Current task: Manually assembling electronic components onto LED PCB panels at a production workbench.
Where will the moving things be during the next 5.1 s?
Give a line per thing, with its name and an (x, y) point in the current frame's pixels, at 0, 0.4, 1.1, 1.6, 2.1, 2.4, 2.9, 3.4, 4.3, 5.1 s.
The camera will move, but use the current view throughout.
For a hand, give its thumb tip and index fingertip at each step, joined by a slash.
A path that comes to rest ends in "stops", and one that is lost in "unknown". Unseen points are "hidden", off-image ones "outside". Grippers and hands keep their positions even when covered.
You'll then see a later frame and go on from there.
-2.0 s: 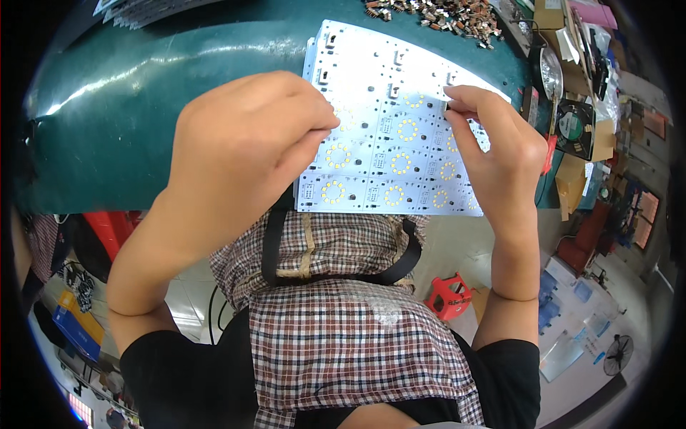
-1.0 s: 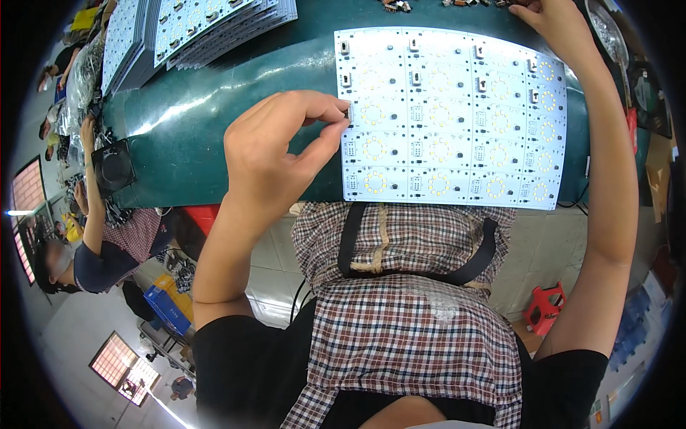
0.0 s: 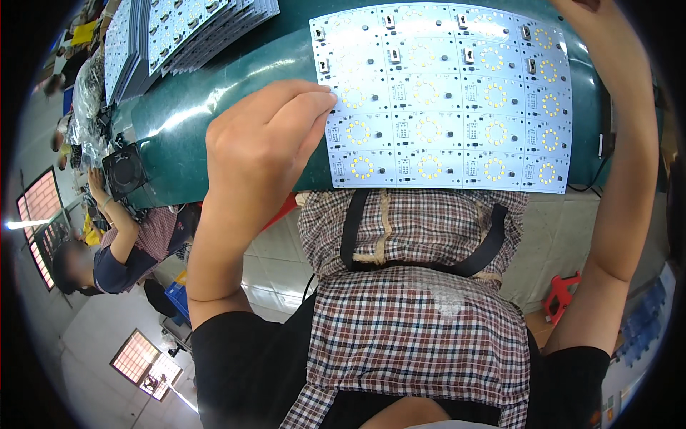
small metal USB connector: hidden (556, 56) (545, 90) (540, 89) (539, 90) (540, 96) (533, 93) (528, 96) stops
small metal USB connector: hidden hidden hidden hidden hidden hidden hidden hidden (363, 76) (385, 98)
left hand: (322, 111)/(325, 99) (312, 119)/(321, 106) (318, 112)/(321, 102) (314, 108)/(322, 98) (317, 103)/(311, 93) (359, 12)/outside outside outside (356, 96)/(362, 62) (368, 108)/(374, 85)
right hand: outside (558, 71)/(550, 44) (547, 103)/(543, 79) (545, 103)/(539, 73) (541, 105)/(538, 77) (543, 111)/(542, 84) (542, 110)/(539, 87) (543, 109)/(534, 86) (551, 104)/(545, 89) (543, 102)/(545, 91)

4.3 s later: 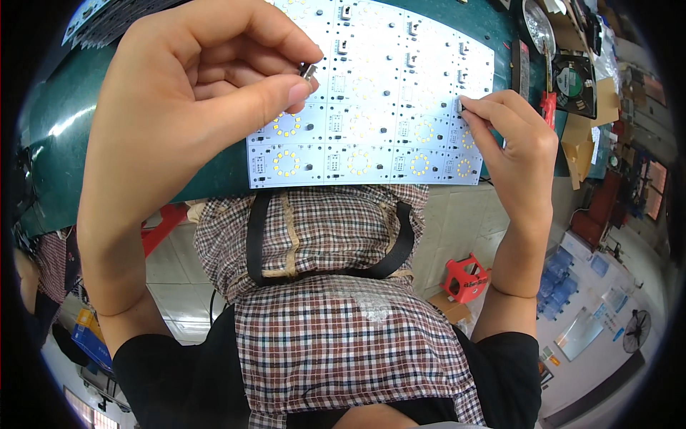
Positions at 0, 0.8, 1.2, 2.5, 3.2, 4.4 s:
small metal USB connector: (308, 71) (320, 96) (316, 87) (331, 76) (343, 79) (343, 79)
small metal USB connector: hidden hidden hidden (458, 82) (419, 92) (415, 87)
left hand: (305, 91)/(318, 54) (301, 108)/(312, 83) (302, 100)/(307, 82) (303, 83)/(317, 66) outside outside
right hand: (471, 115)/(469, 102) (463, 113)/(467, 104) (452, 2)/(464, 7) (450, 91)/(447, 63) (419, 103)/(417, 81) (428, 102)/(424, 83)

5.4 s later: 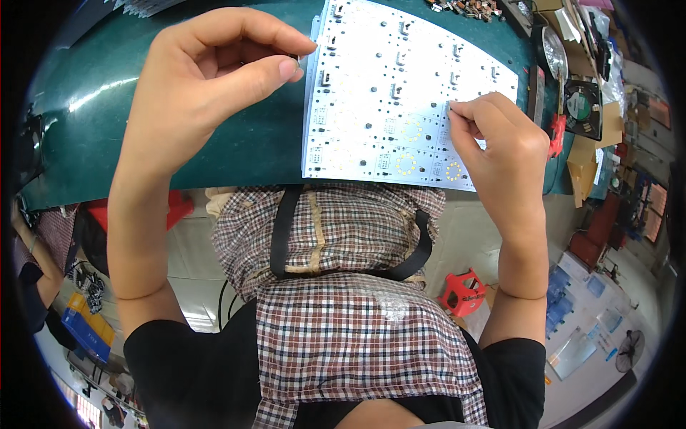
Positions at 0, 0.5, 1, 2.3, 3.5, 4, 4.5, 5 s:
small metal USB connector: (450, 108) (455, 108) (442, 97) stops
small metal USB connector: (299, 61) (312, 79) (322, 98) hidden hidden (311, 111) stops
small metal USB connector: hidden hidden hidden (500, 100) (468, 149) (466, 148) (472, 145) (495, 146)
left hand: (282, 73)/(295, 52) (295, 87)/(303, 67) (295, 105)/(310, 89) (288, 121)/(302, 110) (280, 121)/(297, 108) (289, 116)/(294, 107) (326, 2)/outside outside
right hand: (456, 117)/(462, 116) (462, 114)/(466, 104) (464, 22)/(464, 11) (487, 111)/(489, 94) (458, 151)/(460, 139) (460, 152)/(462, 140) (460, 152)/(466, 136) (482, 154)/(485, 139)

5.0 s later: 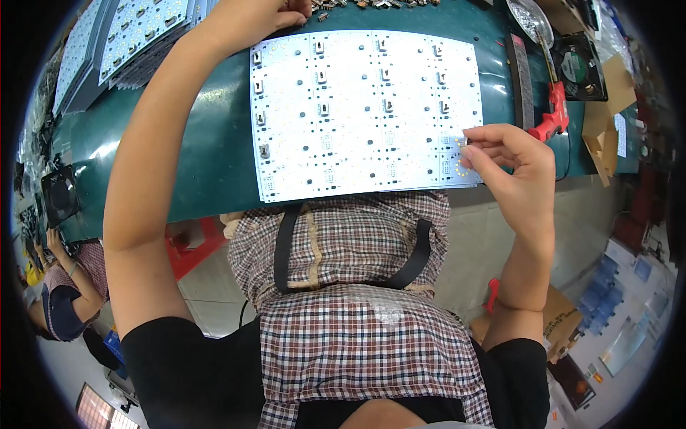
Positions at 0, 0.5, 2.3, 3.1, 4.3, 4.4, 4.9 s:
small metal USB connector: (466, 140) (449, 136) (450, 135) (450, 135) hidden hidden hidden
small metal USB connector: hidden hidden (306, 154) (326, 135) hidden hidden hidden
left hand: (297, 21)/(298, 14) outside (296, 170)/(298, 146) (316, 148)/(316, 128) (301, 142)/(309, 131) (301, 143)/(308, 131) (307, 136)/(307, 126)
right hand: (467, 152)/(466, 135) (460, 145)/(455, 127) (407, 10)/(408, 3) (446, 27)/(443, 22) (420, 150)/(412, 139) stops

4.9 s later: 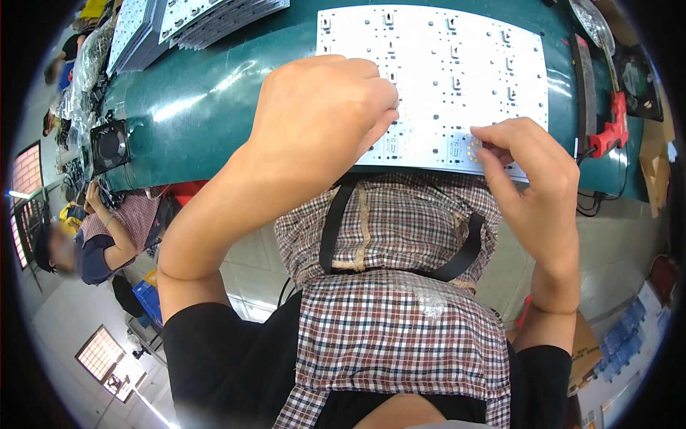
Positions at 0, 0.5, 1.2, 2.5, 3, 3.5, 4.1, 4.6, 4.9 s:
small metal USB connector: (477, 140) (488, 127) (479, 118) (472, 122) (473, 121) (471, 121) (472, 124) (458, 114) (458, 114)
small metal USB connector: hidden hidden hidden (332, 97) (331, 114) (341, 132) (357, 147) (346, 148) (342, 150)
left hand: (377, 116)/(378, 106) outside outside (314, 106)/(324, 80) (317, 124)/(325, 99) (336, 149)/(338, 123) (342, 154)/(350, 140) (334, 157)/(340, 143) (329, 157)/(336, 141)
right hand: (491, 147)/(484, 133) (494, 138)/(487, 115) (492, 130)/(484, 113) (494, 130)/(489, 116) (497, 130)/(491, 113) (494, 130)/(495, 118) (495, 124)/(497, 115) outside outside

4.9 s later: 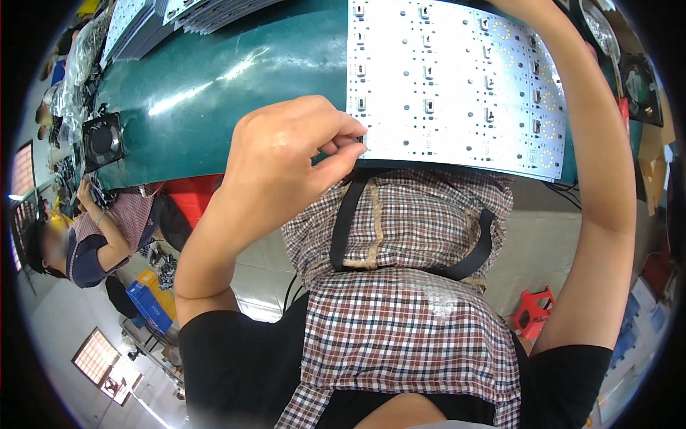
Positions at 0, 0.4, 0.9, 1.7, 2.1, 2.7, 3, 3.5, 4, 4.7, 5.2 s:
small metal USB connector: hidden hidden hidden (492, 135) (497, 131) (515, 123) (519, 129) (545, 143) (529, 153) (530, 145) (533, 147)
small metal USB connector: hidden hidden hidden hidden hidden hidden hidden hidden hidden (391, 49) (392, 93)
left hand: (346, 145)/(354, 128) (334, 141)/(344, 128) (337, 138)/(348, 126) (343, 136)/(345, 127) (340, 134)/(343, 123) (337, 127)/(340, 115) (395, 4)/outside outside outside (392, 76)/(392, 38) (384, 115)/(388, 81)
right hand: outside outside outside (503, 140)/(489, 119) (500, 140)/(493, 119) (520, 127)/(507, 111) (525, 134)/(518, 116) (547, 153)/(548, 134) (536, 162)/(532, 142) (537, 155)/(539, 144) (540, 153)/(542, 141)

